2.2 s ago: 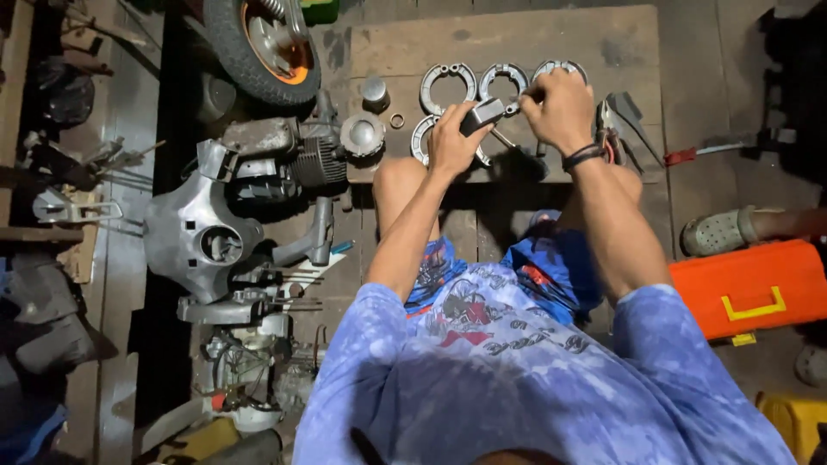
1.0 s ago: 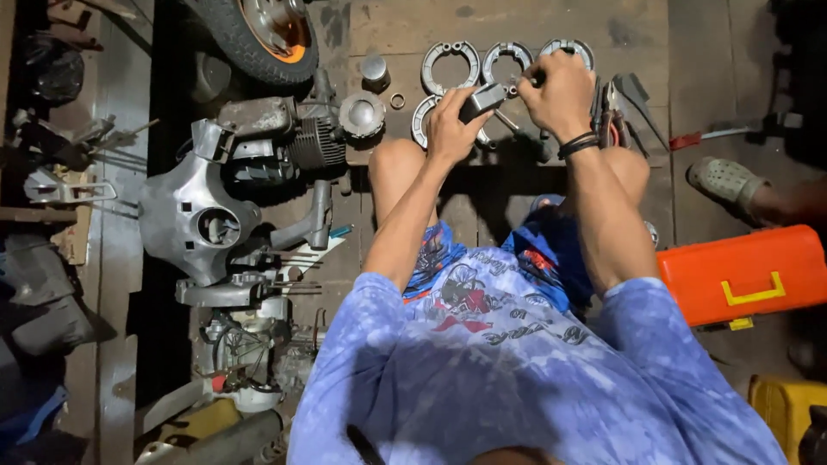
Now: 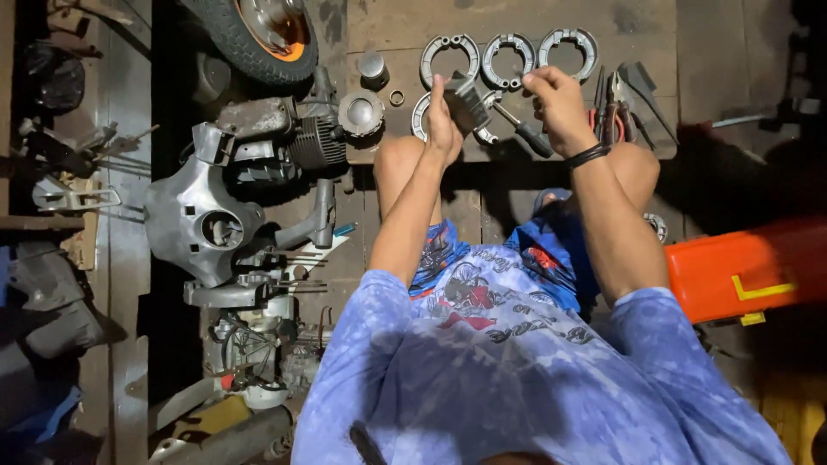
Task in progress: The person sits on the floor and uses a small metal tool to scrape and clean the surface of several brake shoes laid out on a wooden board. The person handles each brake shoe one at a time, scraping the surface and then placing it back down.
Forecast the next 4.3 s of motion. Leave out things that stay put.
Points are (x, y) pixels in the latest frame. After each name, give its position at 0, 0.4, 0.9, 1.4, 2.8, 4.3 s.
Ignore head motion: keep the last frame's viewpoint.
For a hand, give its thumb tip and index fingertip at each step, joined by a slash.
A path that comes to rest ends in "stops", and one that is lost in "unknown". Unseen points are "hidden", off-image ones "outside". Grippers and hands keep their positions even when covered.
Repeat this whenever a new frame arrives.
left hand: (438, 78)/(468, 79) (442, 76)/(469, 94) (440, 80)/(462, 95) (435, 78)/(460, 94) (429, 83)/(444, 89) (446, 81)/(448, 84)
right hand: (528, 79)/(525, 80) (492, 93)/(495, 91) (500, 98)/(506, 99) (499, 116)/(508, 112) (484, 113)/(492, 111) (497, 98)/(507, 100)

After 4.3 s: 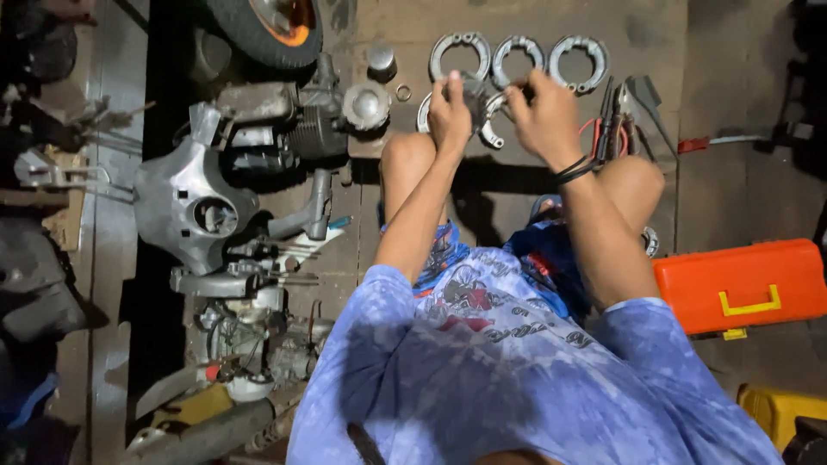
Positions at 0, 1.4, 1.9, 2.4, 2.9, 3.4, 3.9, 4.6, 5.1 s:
grey rectangular metal box: (472, 99) (504, 92) (503, 95) (502, 95) (500, 99) (485, 92) (476, 97) (478, 98) (472, 94)
left hand: (455, 76)/(457, 78) (491, 100)/(496, 86) (477, 91)/(490, 83) (480, 90)/(492, 86) (496, 104)/(495, 81) (470, 82)/(481, 81) (451, 71)/(477, 88) (453, 76)/(471, 78) (449, 69)/(472, 67)
right hand: (508, 96)/(518, 98) (526, 103)/(522, 110) (523, 105)/(526, 114) (522, 107)/(525, 117) (525, 103)/(517, 117) (534, 105)/(533, 104) (511, 116)/(512, 103) (510, 116)/(516, 108) (574, 121)/(572, 111)

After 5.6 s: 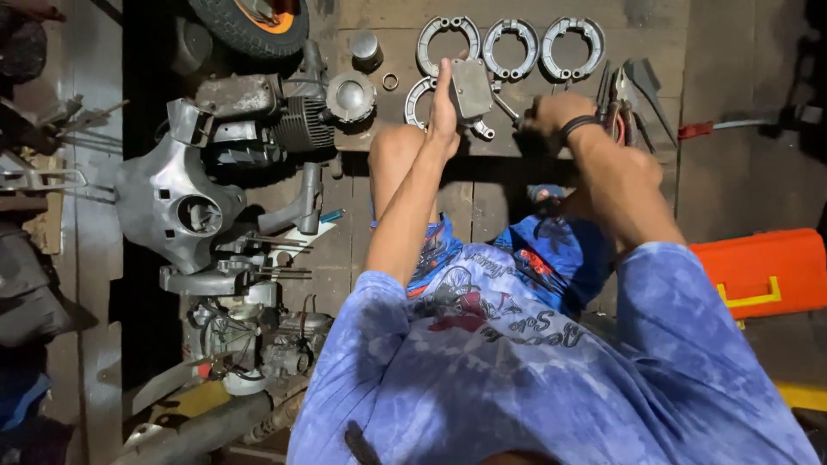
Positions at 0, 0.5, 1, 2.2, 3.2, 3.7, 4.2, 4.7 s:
grey rectangular metal box: (470, 89) (475, 90) (446, 74) (452, 73) stops
black-handled screwdriver: (521, 121) (544, 101) (563, 37) (530, 58) (527, 67) (525, 73) (520, 80) (524, 73)
left hand: (443, 65)/(469, 54) (447, 58)/(481, 54) (439, 43)/(451, 42) (443, 44)/(448, 39) (441, 45)/(455, 40) (453, 50)/(458, 39) stops
right hand: (531, 126)/(549, 115) (551, 112)/(574, 108) (578, 47)/(581, 42) (560, 58)/(550, 55) (558, 60)/(551, 61) (556, 59)/(551, 79) (546, 73)/(541, 92) (575, 41)/(548, 55)

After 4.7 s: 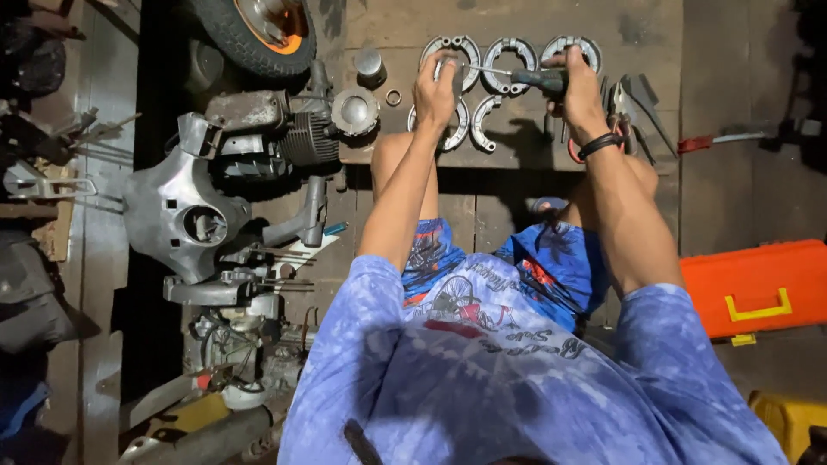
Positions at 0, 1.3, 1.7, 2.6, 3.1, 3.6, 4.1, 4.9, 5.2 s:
grey rectangular metal box: (451, 79) (466, 87) (473, 92) (484, 94) (485, 94) (486, 94) (485, 94) (468, 97) (463, 97)
black-handled screwdriver: (519, 76) (514, 97) (509, 97) (507, 94) (524, 120) (540, 144) (541, 143) (550, 127) (546, 114)
left hand: (452, 64)/(456, 54) (479, 84)/(479, 72) (485, 84)/(485, 74) (492, 89)/(490, 78) (492, 89)/(490, 79) (492, 89)/(490, 77) (493, 89)/(490, 77) (455, 70)/(465, 69) (451, 67)/(463, 65)
right hand: (569, 51)/(544, 65) (514, 103)/(524, 101) (514, 99)/(521, 99) (502, 96)/(516, 101) (508, 95)/(516, 93) (505, 93)/(511, 100) (512, 88)/(515, 104) (530, 85)/(534, 82) (549, 61)/(548, 81)

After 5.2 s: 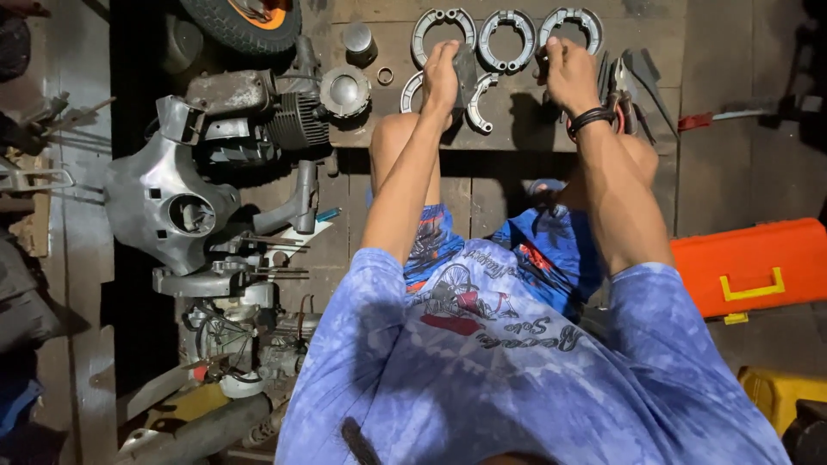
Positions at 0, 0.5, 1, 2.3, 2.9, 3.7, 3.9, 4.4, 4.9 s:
black-handled screwdriver: (548, 96) (528, 92) (528, 75) (519, 95) (521, 110) (508, 90) (509, 93) (511, 101) (508, 100)
left hand: (450, 46)/(462, 44) (450, 50)/(471, 52) (435, 36)/(458, 38) (457, 41)/(444, 39) (474, 53)/(468, 42) (469, 47)/(449, 47) (470, 48)/(454, 49) (477, 57)/(465, 51) (481, 59)/(466, 52)
right hand: (552, 39)/(550, 61) (518, 93)/(529, 88) (529, 77)/(537, 58) (510, 99)/(505, 84) (518, 108)/(511, 106) (504, 89)/(509, 87) (508, 92)/(515, 89) (506, 101)/(515, 88) (500, 97)/(505, 92)

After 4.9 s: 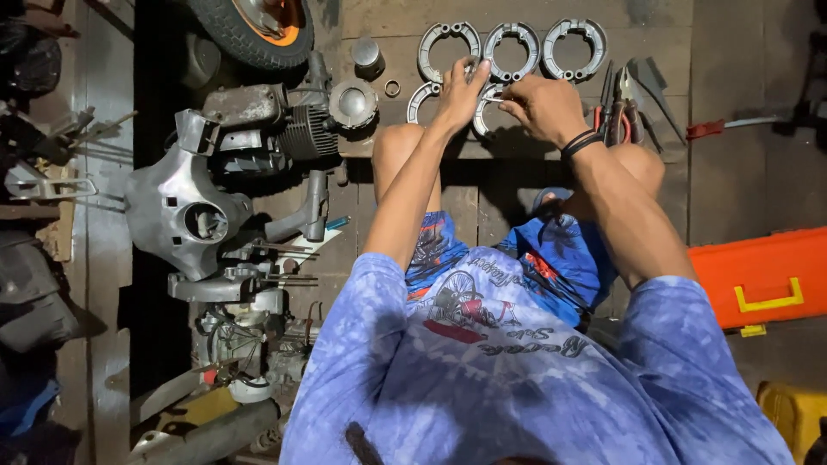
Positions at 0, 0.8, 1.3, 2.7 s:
black-handled screwdriver: (513, 103) (532, 104) (545, 105) (541, 141)

